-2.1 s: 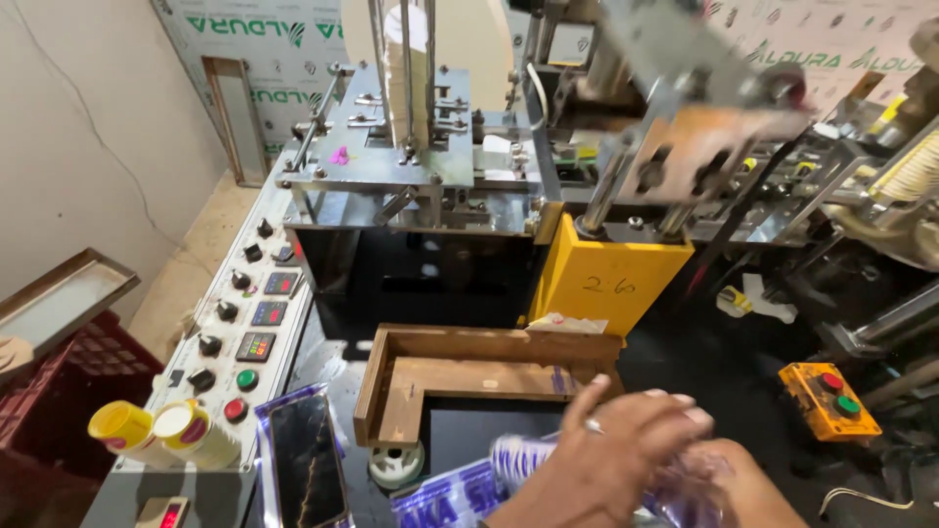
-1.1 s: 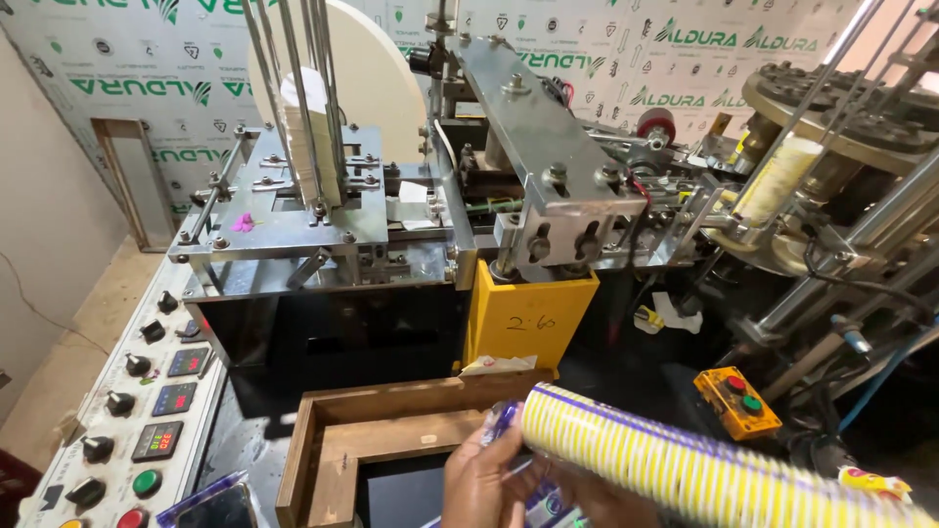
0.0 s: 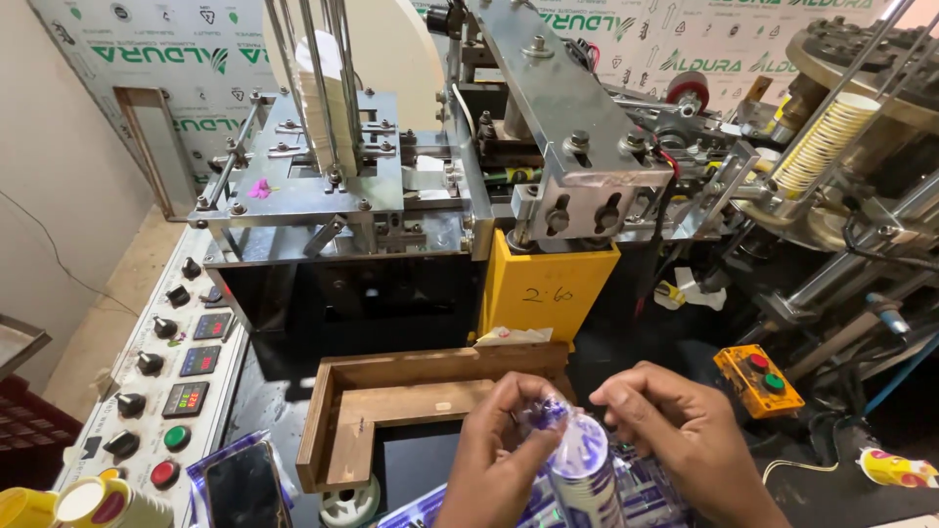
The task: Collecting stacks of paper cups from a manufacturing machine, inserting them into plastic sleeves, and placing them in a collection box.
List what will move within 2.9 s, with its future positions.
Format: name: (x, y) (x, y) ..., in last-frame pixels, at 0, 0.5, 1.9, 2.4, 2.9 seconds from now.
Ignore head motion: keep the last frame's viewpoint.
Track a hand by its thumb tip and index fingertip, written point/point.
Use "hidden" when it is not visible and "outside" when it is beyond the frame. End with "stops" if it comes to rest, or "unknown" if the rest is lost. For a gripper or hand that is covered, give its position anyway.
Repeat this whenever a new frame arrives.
long cup stack in purple-printed sleeve: (582, 472) (567, 483) outside hidden hidden
left hand: (567, 430)/(557, 408) (571, 435)/(564, 410) outside outside outside
right hand: (619, 393)/(606, 403) (597, 438)/(586, 410) unknown

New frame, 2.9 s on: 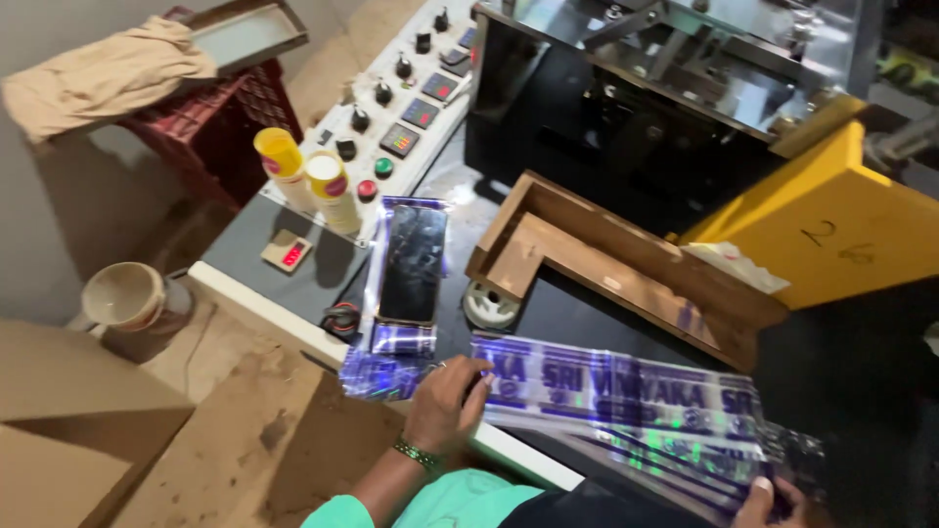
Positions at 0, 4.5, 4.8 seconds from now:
left hand: (488, 382)/(486, 369) (672, 354)/(651, 354) (690, 378)/(662, 373)

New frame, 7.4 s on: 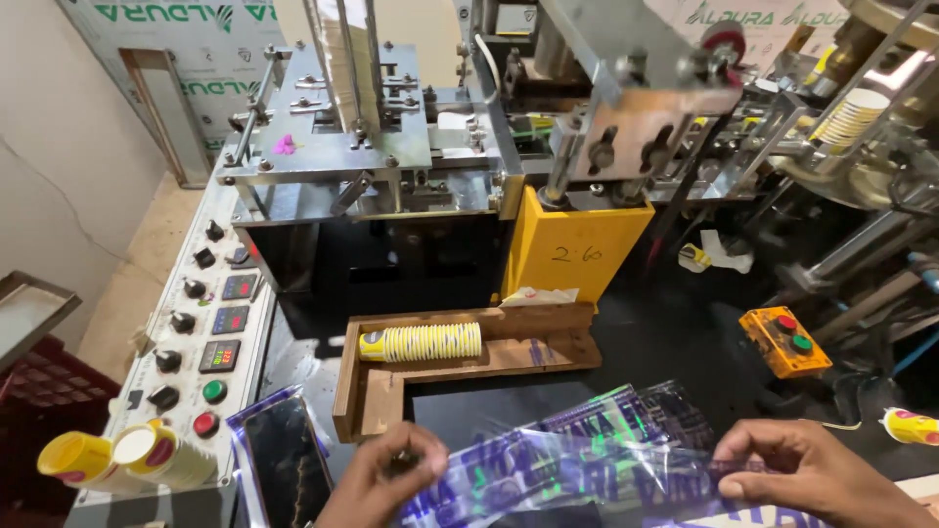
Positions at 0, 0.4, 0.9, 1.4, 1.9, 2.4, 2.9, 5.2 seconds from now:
clear plastic sleeve with purple print: (580, 477) (618, 476) (555, 424) (604, 406) (623, 405) (563, 441) (581, 456) (570, 437)
left hand: (440, 468)/(439, 464) (583, 503)/(592, 431) (420, 443)/(423, 431) (460, 405)/(463, 414) (461, 407)/(459, 425) (571, 435)/(543, 448) (563, 428)/(568, 417) (460, 411)/(466, 413)
right hand: (732, 486)/(730, 472) (658, 492)/(651, 479) (745, 415)/(742, 413) (764, 362)/(757, 349) (792, 364)/(789, 359) (574, 427)/(582, 413) (591, 440)/(589, 436) unknown

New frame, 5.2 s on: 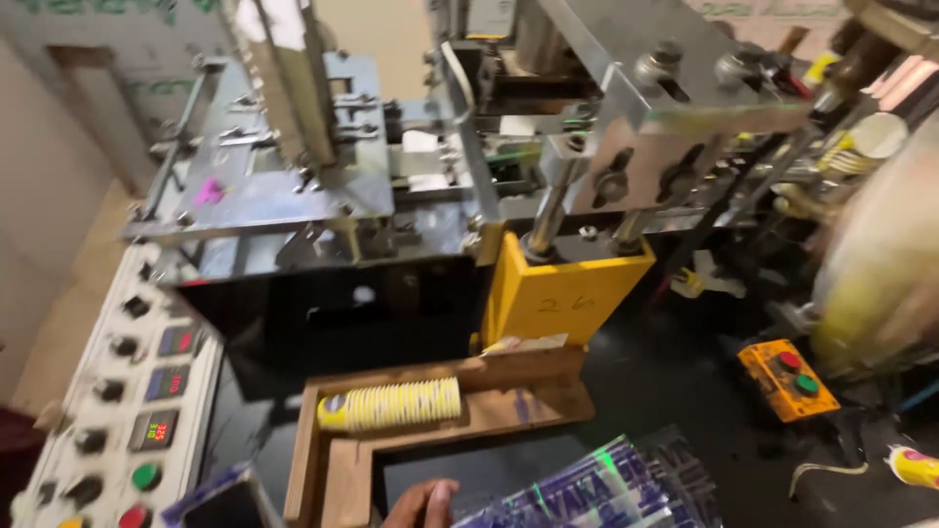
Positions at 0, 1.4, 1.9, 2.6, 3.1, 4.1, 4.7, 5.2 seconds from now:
clear plastic sleeve with purple print: (565, 510) outside outside outside outside outside outside outside
left hand: (440, 483)/(447, 483) (441, 510)/(436, 510) (435, 521)/(426, 527) outside outside outside stops

